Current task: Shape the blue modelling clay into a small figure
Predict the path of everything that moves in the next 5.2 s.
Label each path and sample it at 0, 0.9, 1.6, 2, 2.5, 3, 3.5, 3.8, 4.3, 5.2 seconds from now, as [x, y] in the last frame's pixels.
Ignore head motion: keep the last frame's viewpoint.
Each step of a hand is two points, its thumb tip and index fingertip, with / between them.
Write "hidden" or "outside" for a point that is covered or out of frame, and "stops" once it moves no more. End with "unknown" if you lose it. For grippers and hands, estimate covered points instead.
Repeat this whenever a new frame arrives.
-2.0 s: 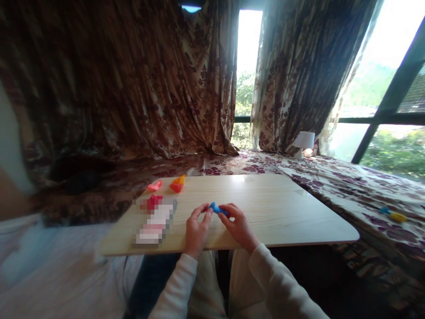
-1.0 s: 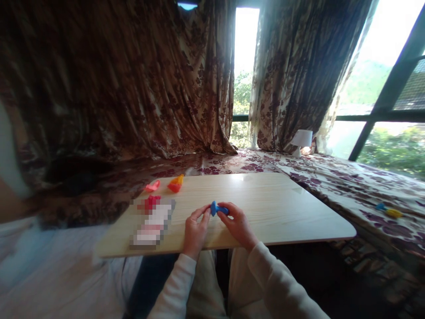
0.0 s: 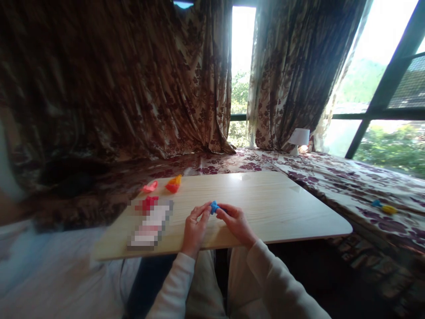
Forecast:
blue modelling clay: [214, 207] [213, 209] [213, 210] [213, 208] [213, 210] [213, 208] [213, 210] [225, 203] [219, 202] [216, 207]
left hand: [210, 208]/[212, 202] [208, 208]/[211, 201] [209, 209]/[212, 203] [209, 210]/[211, 203] [208, 209]/[211, 203] [206, 207]/[209, 201] [207, 207]/[209, 204] [213, 210]/[216, 205] [220, 209]/[218, 203] [217, 212]/[218, 207]
right hand: [216, 209]/[212, 206] [216, 209]/[212, 208] [215, 209]/[210, 210] [213, 212]/[211, 208] [214, 212]/[209, 210] [217, 207]/[211, 208] [217, 208]/[212, 212] [229, 202]/[225, 206] [225, 203]/[223, 204] [223, 204]/[219, 200]

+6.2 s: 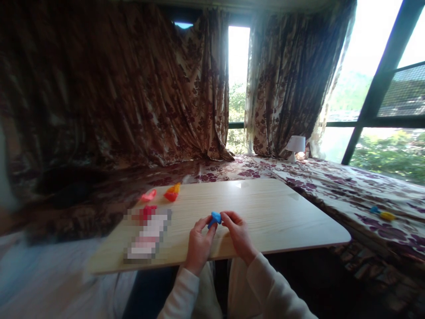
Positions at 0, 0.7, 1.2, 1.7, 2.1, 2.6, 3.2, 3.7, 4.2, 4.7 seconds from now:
blue modelling clay: [215, 219] [210, 213] [208, 212] [209, 213] [210, 214] [210, 214] [208, 212] [208, 212] [213, 211] [208, 213]
left hand: [218, 223]/[216, 216] [212, 219]/[210, 213] [209, 217]/[208, 215] [210, 218]/[209, 216] [210, 218]/[210, 217] [211, 218]/[210, 217] [210, 218]/[209, 215] [210, 219]/[211, 220] [213, 220]/[213, 220] [209, 220]/[212, 217]
right hand: [222, 214]/[220, 216] [223, 213]/[219, 212] [211, 224]/[214, 223] [209, 226]/[213, 224] [211, 226]/[213, 224] [211, 226]/[212, 224] [212, 221]/[212, 223] [215, 230]/[207, 236] [217, 229]/[210, 235] [210, 218]/[208, 220]

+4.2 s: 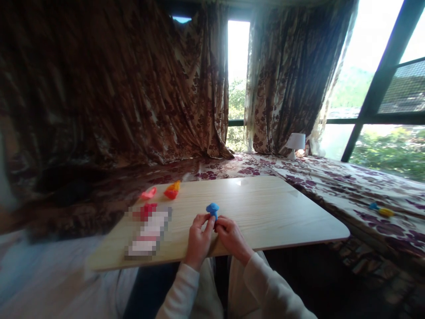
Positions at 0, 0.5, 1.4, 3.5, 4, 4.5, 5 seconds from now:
blue modelling clay: [212, 209] [208, 211] [212, 224] [211, 223] [212, 224] [213, 228] [215, 221]
left hand: [213, 218]/[213, 217] [209, 217]/[212, 215] [205, 227]/[209, 226] [203, 227]/[205, 228] [205, 227]/[206, 228] [204, 232]/[207, 232] [211, 226]/[212, 227]
right hand: [217, 226]/[210, 233] [210, 216]/[208, 217] [214, 226]/[208, 224] unknown

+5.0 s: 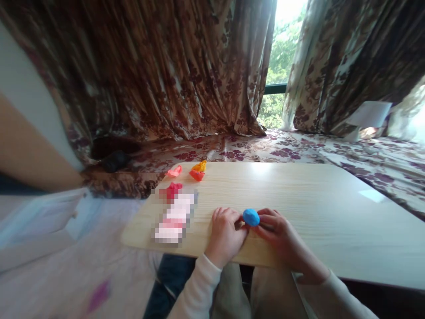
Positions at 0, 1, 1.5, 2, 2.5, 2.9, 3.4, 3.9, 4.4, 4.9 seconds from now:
blue modelling clay: [251, 218] [253, 210] [251, 211] [254, 213] [253, 210] [255, 211] [253, 211] [259, 208] [253, 210] [255, 211]
left hand: [246, 224]/[247, 226] [250, 219]/[251, 211] [252, 219]/[252, 214] [254, 222]/[256, 216] [256, 221]/[252, 216] [257, 222]/[253, 216] [253, 219]/[254, 219] [254, 213]/[258, 213] stops
right hand: [253, 223]/[249, 226] [255, 219]/[251, 212] [256, 220]/[250, 215] [257, 219]/[252, 220] [259, 221]/[254, 215] [259, 219]/[254, 217] [257, 222]/[252, 215] [260, 222]/[255, 217] [259, 226]/[253, 219] [257, 226]/[254, 225]

